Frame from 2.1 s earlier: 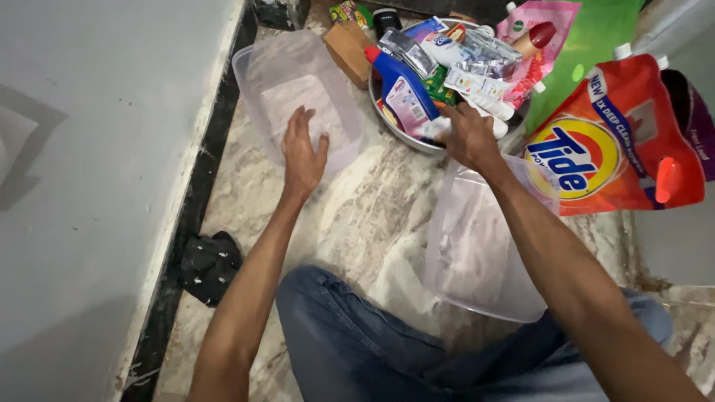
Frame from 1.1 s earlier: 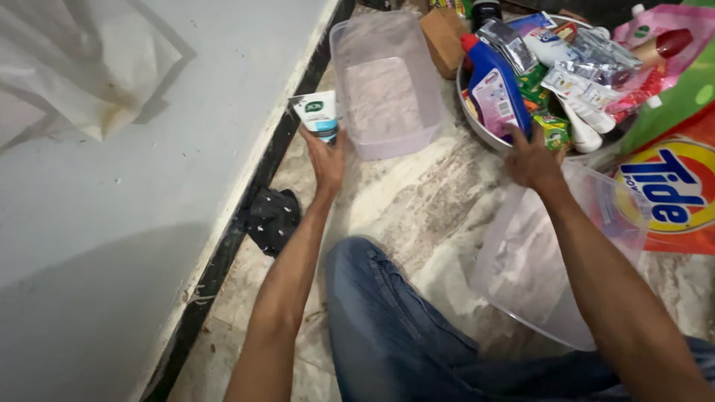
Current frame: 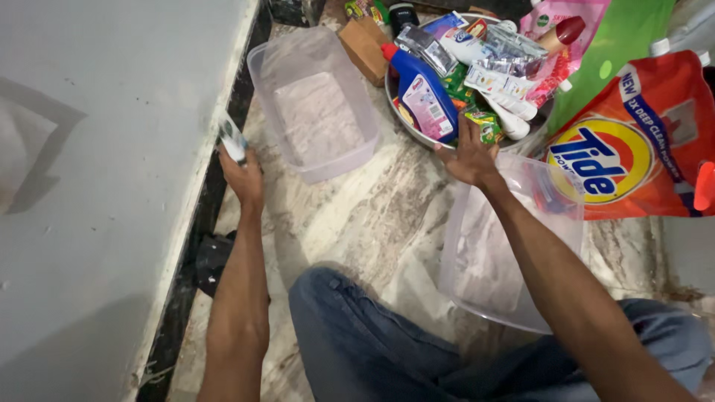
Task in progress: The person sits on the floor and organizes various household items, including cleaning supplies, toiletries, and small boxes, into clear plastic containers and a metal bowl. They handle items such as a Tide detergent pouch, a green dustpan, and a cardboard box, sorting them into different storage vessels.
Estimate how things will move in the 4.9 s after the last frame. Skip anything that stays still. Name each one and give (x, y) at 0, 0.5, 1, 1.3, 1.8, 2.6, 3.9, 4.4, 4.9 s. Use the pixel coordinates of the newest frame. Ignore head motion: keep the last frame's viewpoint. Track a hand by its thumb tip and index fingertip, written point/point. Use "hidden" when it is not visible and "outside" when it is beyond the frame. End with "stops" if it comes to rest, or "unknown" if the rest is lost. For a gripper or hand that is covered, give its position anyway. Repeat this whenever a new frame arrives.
white and teal face wash tube: (232, 140) (256, 167) (251, 170) stops
blue cleaner bottle with red cap: (421, 95) (415, 91) (454, 75) (333, 108) (245, 96) (250, 56) (248, 76) stops
bunch of green Exo soap packets: (485, 126) (485, 126) (485, 126) (485, 126) (485, 126) (485, 126) (485, 126) (439, 135) (419, 115)
clear plastic container: (314, 103) (314, 103) (314, 103) (314, 103) (320, 117) (332, 79) (323, 100) stops
left hand: (250, 150)/(226, 139) (271, 175)/(259, 170) (247, 145)/(207, 133) (333, 133)/(313, 83) (274, 115)/(222, 91) (268, 76)/(232, 64) (317, 128)/(300, 102) (316, 127)/(299, 106) (378, 93)/(373, 85)
right hand: (434, 147)/(464, 111) (425, 132)/(447, 104) (441, 106)/(447, 92) (348, 136)/(348, 112) (367, 155)/(360, 151) (390, 144)/(376, 136) (473, 136)/(463, 111) (466, 133)/(457, 117) (439, 139)/(429, 91)

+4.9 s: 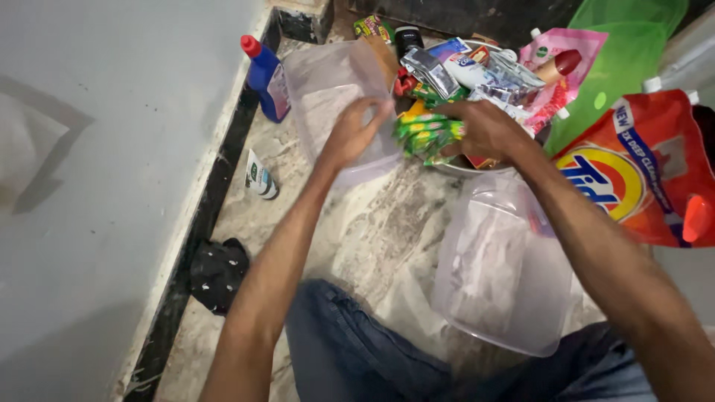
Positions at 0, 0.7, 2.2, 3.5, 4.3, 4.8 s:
bunch of green Exo soap packets: (428, 134) (404, 155) (319, 162) (384, 194) (274, 132) (281, 135)
left hand: (388, 111)/(382, 104) (426, 155)/(419, 134) (340, 140)/(321, 132) (392, 216)/(366, 184) (284, 128)/(251, 125) (296, 139)/(255, 137)
right hand: (444, 158)/(436, 112) (427, 106)/(422, 95) (352, 112)/(331, 111) (406, 175)/(383, 180) (364, 158)/(363, 159) (366, 158)/(366, 153)

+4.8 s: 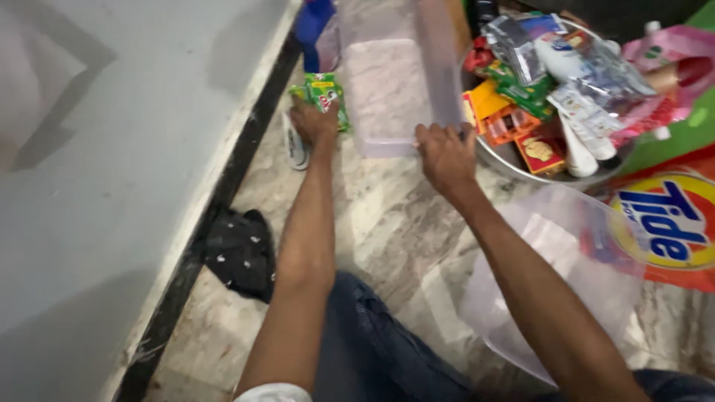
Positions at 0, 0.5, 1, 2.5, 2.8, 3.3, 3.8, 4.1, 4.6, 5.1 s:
bunch of green Exo soap packets: (322, 98) (315, 119) stops
green Vim soap bar: (521, 95) (521, 95) (521, 95) (509, 103) (468, 147) (460, 176) (441, 200) (441, 202) (418, 225) (418, 225)
green Vim soap bar: hidden hidden (544, 95) (492, 164) (457, 149) (464, 169) (455, 181) (444, 195) (464, 218) (465, 221)
clear plastic container: (399, 76) (393, 90) stops
silver foil sachet strip: (515, 49) (515, 49) (515, 49) hidden (491, 133) stops
left hand: (336, 105)/(291, 96) (352, 68)/(319, 53) (421, 118)/(403, 91) (557, 95)/(538, 61) (492, 154)/(449, 126) (474, 187)/(443, 160) (447, 209)/(437, 184) (450, 219)/(442, 182) (364, 168)/(367, 154) (356, 151)/(342, 140)
right hand: (420, 143)/(420, 137) (506, 135)/(530, 106) (527, 135)/(567, 92) (544, 104)/(514, 80) (501, 137)/(458, 131) (483, 147)/(465, 155) (447, 175)/(446, 175) (453, 181)/(467, 169) (421, 221)/(434, 195) (473, 225)/(493, 184)

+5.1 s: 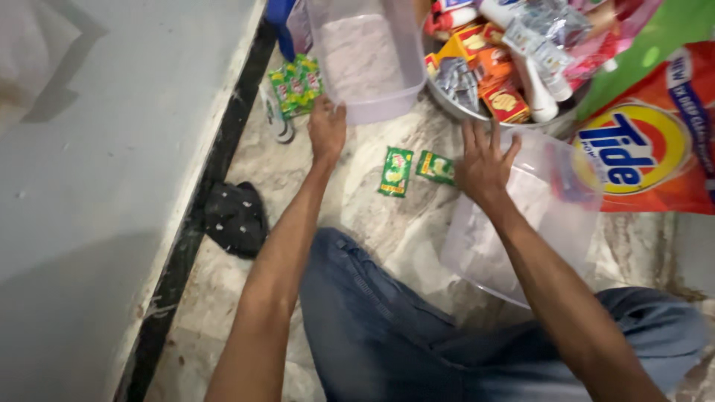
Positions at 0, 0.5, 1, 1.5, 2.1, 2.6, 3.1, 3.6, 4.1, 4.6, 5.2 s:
clear plastic container: (364, 54) (364, 54) (364, 54) (364, 54) (364, 54) (364, 54) (372, 39) (383, 35) (377, 28) (374, 24) (370, 32)
clear plastic container: (523, 218) (546, 217) (607, 218) outside outside outside stops
white bottle with purple cap: (503, 13) (503, 13) (503, 13) (503, 13) (503, 13) (503, 13) (503, 13) (503, 13) (520, 11) (529, 16) (445, 43)
left hand: (343, 104)/(329, 95) (440, 134)/(432, 121) (534, 157)/(505, 156) outside outside (439, 36)/(430, 4) (396, 100)/(401, 89) (458, 14)/outside (419, 106)/(420, 99) (399, 104)/(399, 99) (482, 68)/(458, 47)
right hand: (455, 163)/(469, 119) (501, 181)/(533, 129) (577, 188)/(577, 148) outside (574, 26)/outside (541, 113)/(572, 74) (545, 123)/(574, 77) (538, 116)/(567, 77) (547, 23)/outside (543, 40)/(564, 18) (458, 103)/(473, 61)

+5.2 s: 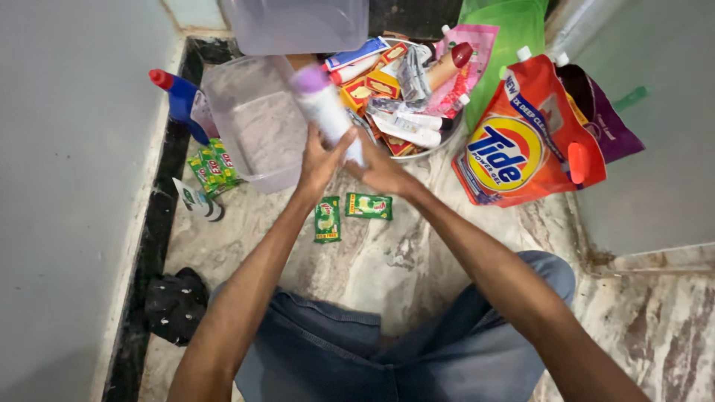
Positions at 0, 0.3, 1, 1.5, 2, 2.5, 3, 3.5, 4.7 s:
white bottle with purple cap: (330, 114) (339, 149) (420, 184) (416, 191) stops
pink Dettol pouch in white netting: (447, 98) (447, 98) (452, 85) (451, 67) (489, 37) (376, 84) (259, 121) (299, 97) (284, 186)
peach bottle with dark red cap: (447, 67) (447, 67) (447, 67) (412, 45) (400, 60) stops
left hand: (351, 133)/(332, 119) (362, 165)/(336, 140) (428, 207)/(411, 171) (405, 166)/(388, 140) (384, 118)/(365, 98) (268, 166)/(230, 167) (237, 167)/(240, 163) (255, 179)/(233, 162) (274, 178)/(258, 167)
right hand: (344, 162)/(346, 127) (412, 126)/(415, 104) (455, 88)/(460, 86) (479, 42)/(481, 36) outside outside/(399, 13) (266, 51)/(279, 57) (312, 49)/(321, 42) (312, 165)/(305, 141)

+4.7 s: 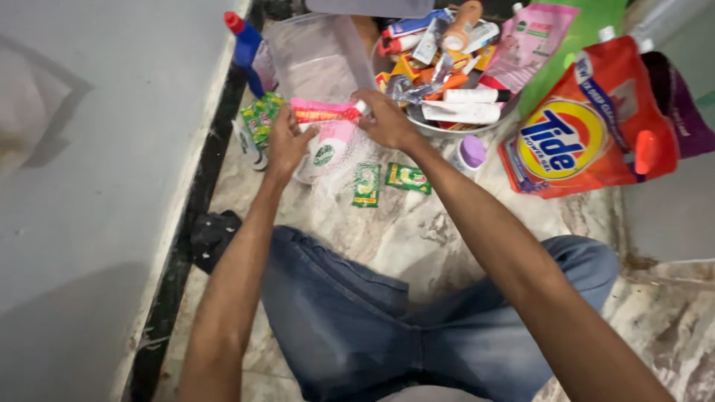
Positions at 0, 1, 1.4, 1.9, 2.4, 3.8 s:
white bottle with purple cap: (468, 156) (468, 156) (451, 170) (450, 174) hidden (463, 164)
pink Dettol pouch in white netting: (327, 138) (362, 121) (357, 123) (357, 115) stops
white tube with black cap: (474, 96) (474, 96) (474, 96) (474, 96) (474, 96) (421, 37)
left hand: (320, 128)/(305, 115) (335, 108)/(324, 94) (334, 111)/(319, 88) (395, 147)/(401, 135) (448, 123)/(455, 103) (413, 46)/(406, 32)
right hand: (357, 120)/(354, 95) (426, 119)/(435, 76) (447, 153)/(454, 130) (448, 158)/(457, 124) (440, 157)/(441, 143) (472, 142)/(479, 138)

